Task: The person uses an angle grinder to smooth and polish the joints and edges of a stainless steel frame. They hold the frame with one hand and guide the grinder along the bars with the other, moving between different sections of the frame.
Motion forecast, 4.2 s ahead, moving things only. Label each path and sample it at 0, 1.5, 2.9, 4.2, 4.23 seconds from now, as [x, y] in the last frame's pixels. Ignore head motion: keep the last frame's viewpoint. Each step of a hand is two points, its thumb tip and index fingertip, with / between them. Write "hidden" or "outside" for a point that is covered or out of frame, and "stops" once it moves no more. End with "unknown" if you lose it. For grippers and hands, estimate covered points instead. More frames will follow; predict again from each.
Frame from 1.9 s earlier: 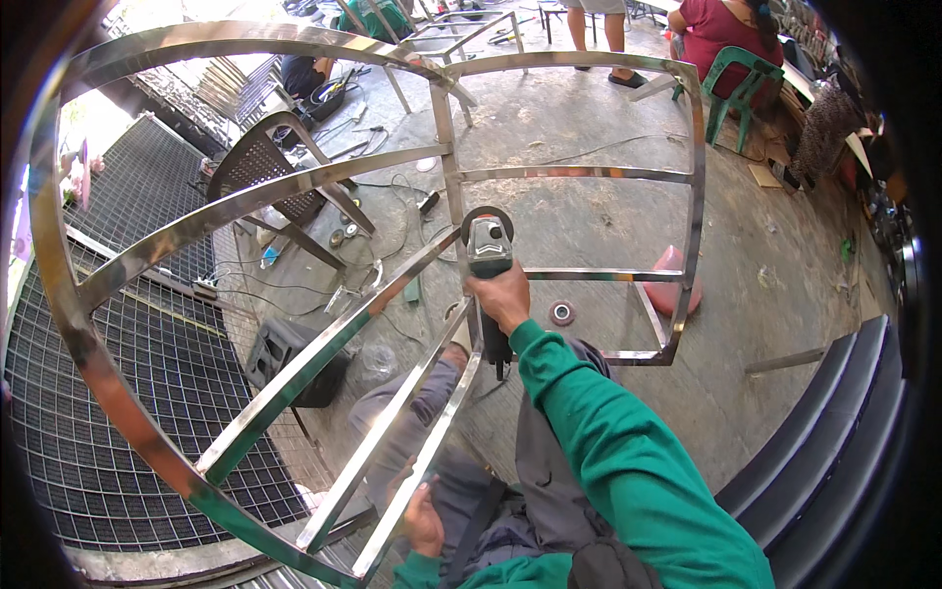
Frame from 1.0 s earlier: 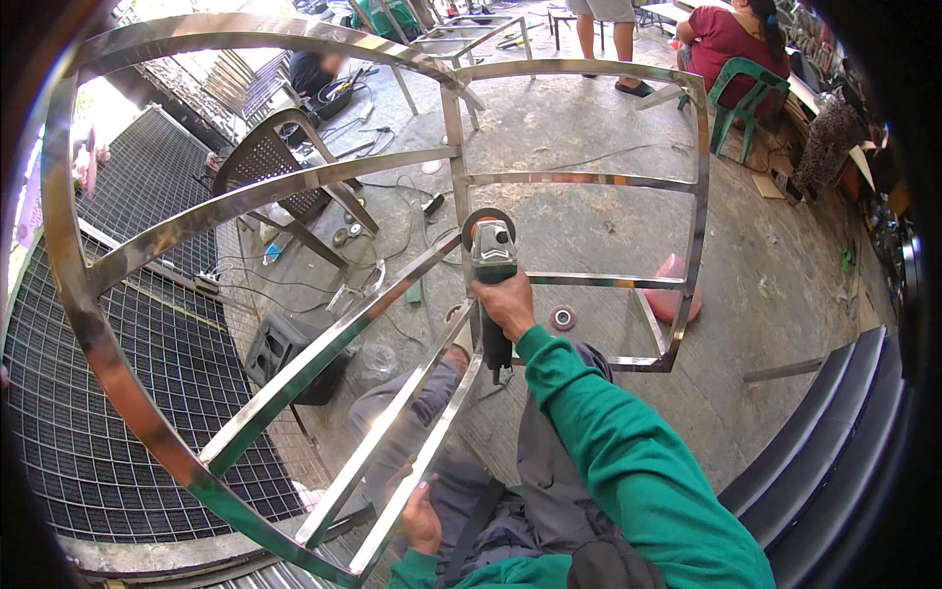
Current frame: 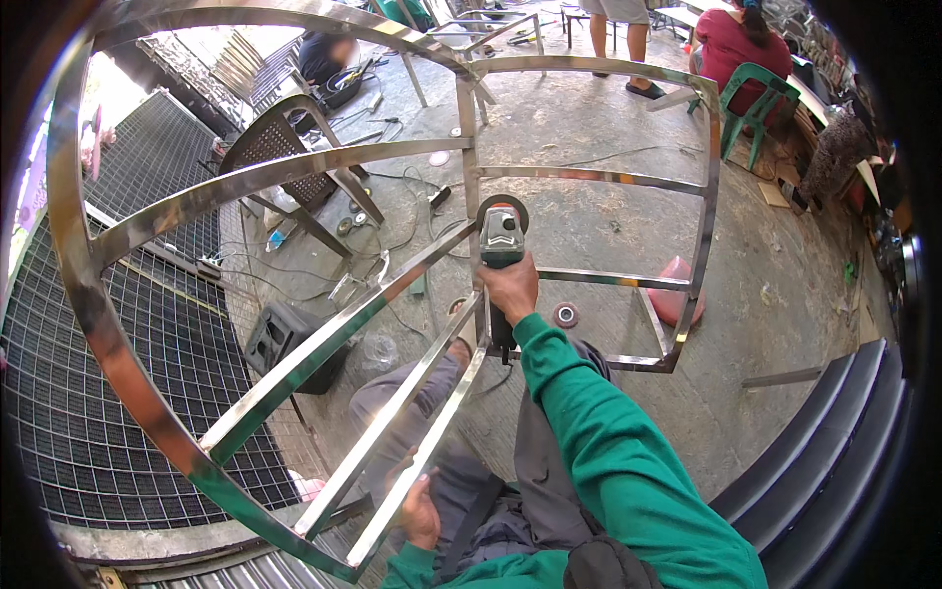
angle grinder: [503, 255] [498, 288] [496, 281] [503, 297] [502, 297]
left hand: [425, 478]/[408, 457] [429, 475]/[412, 457] [422, 475]/[425, 459] [560, 352]/[548, 337] [558, 350]/[545, 336]
right hand: [479, 267]/[510, 259] [488, 312]/[502, 297] [483, 308]/[497, 298] [497, 329]/[509, 309] [496, 329]/[508, 307]

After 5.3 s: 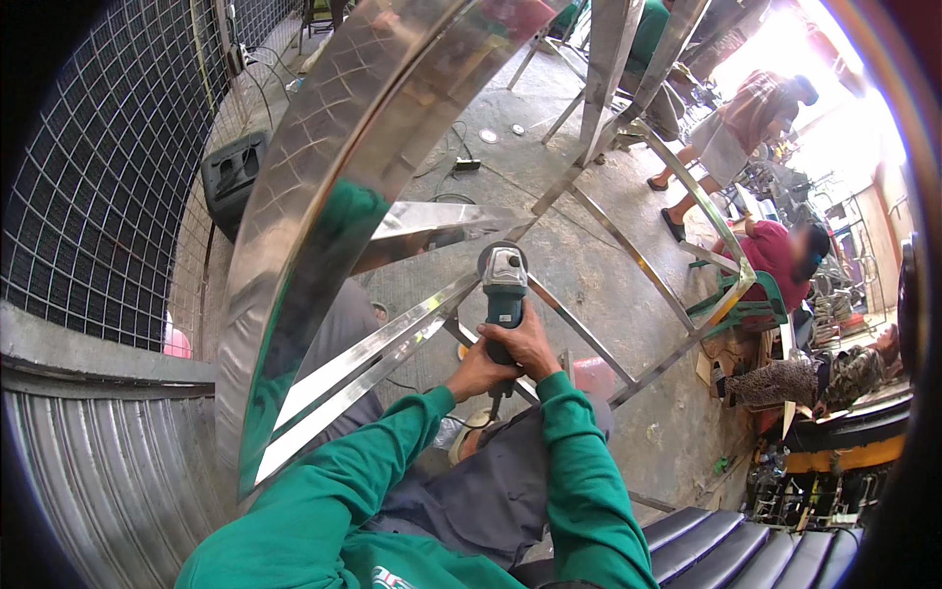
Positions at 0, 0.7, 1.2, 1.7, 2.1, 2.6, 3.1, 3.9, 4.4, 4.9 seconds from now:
angle grinder: [505, 302] [505, 284] [500, 289] [485, 288] [488, 284] [483, 277] stops
left hand: [522, 373]/[513, 341] [517, 349]/[511, 327] [519, 347]/[511, 336] [507, 338]/[498, 329] [503, 337]/[496, 325] [492, 329]/[485, 319] [485, 317]/[483, 310] [481, 320]/[479, 315] [480, 324]/[478, 315] [476, 332]/[476, 322]
right hand: [480, 327]/[502, 305] [480, 308]/[499, 292] [478, 314]/[501, 298] [469, 312]/[493, 294] [470, 308]/[493, 291] [465, 301]/[490, 287] [461, 297]/[490, 286] [464, 301]/[493, 292] [462, 297]/[489, 286] [459, 298]/[481, 287]

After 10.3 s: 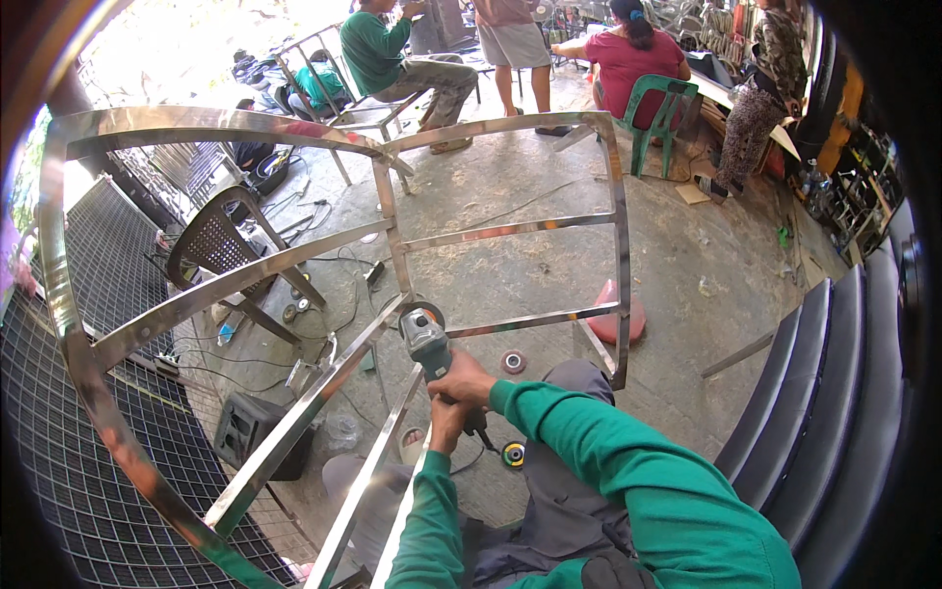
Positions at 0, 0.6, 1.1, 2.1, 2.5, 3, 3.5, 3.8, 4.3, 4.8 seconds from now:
angle grinder: [433, 352] [423, 355] [424, 360] [444, 361] [463, 349] [444, 359] [445, 362] [445, 362] [439, 360] [437, 362]
left hand: [474, 396]/[468, 390] [465, 393]/[462, 390] [468, 395]/[462, 390] [491, 396]/[487, 385] [510, 371]/[507, 360] [493, 373]/[494, 362] stops
right hand: [431, 389]/[443, 365] [423, 387]/[437, 366] [422, 392]/[434, 374] [450, 393]/[458, 359] [471, 380]/[473, 339] [462, 385]/[460, 355] [463, 384]/[460, 356] [460, 381]/[458, 356] stops

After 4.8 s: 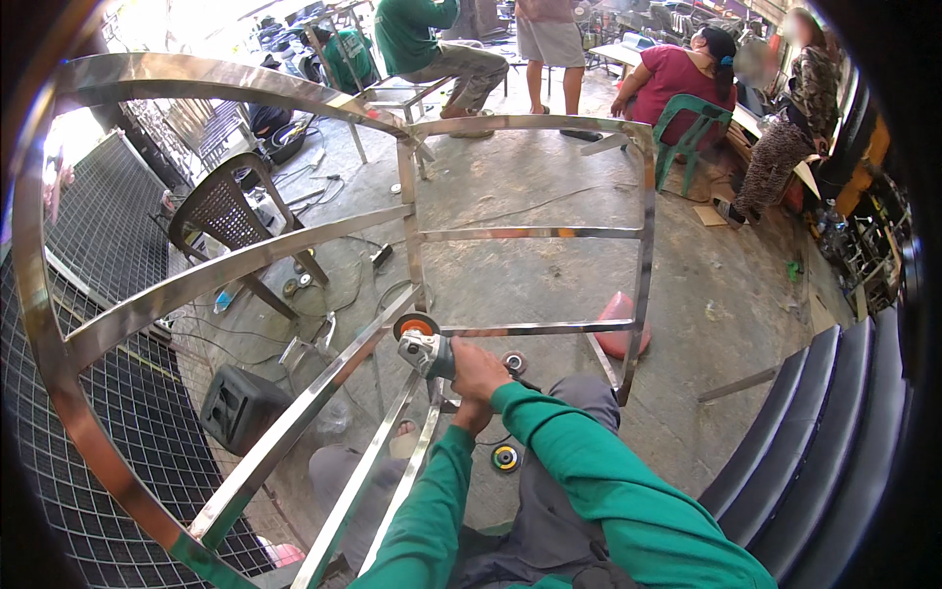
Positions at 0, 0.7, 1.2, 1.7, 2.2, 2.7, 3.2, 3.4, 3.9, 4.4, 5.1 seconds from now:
angle grinder: [439, 358] [444, 349] [451, 348] [449, 358] [449, 359] [449, 359] [440, 359] [438, 359] [437, 358] [432, 358] [468, 365]
left hand: [492, 377]/[495, 362] [491, 371]/[492, 359] [504, 372]/[497, 356] [502, 378]/[500, 361] [501, 377]/[497, 363] [504, 380]/[498, 365] [485, 377]/[492, 368] [495, 379]/[494, 363] [475, 371]/[489, 363] [478, 376]/[486, 366] [517, 396]/[508, 382]
right hand: [461, 375]/[459, 350] [461, 375]/[461, 345] [464, 375]/[463, 342] [466, 380]/[464, 352] [466, 383]/[465, 353] [466, 383]/[465, 354] [464, 381]/[460, 354] [461, 379]/[459, 355] [460, 376]/[459, 353] [455, 376]/[454, 352] [480, 397]/[481, 362]

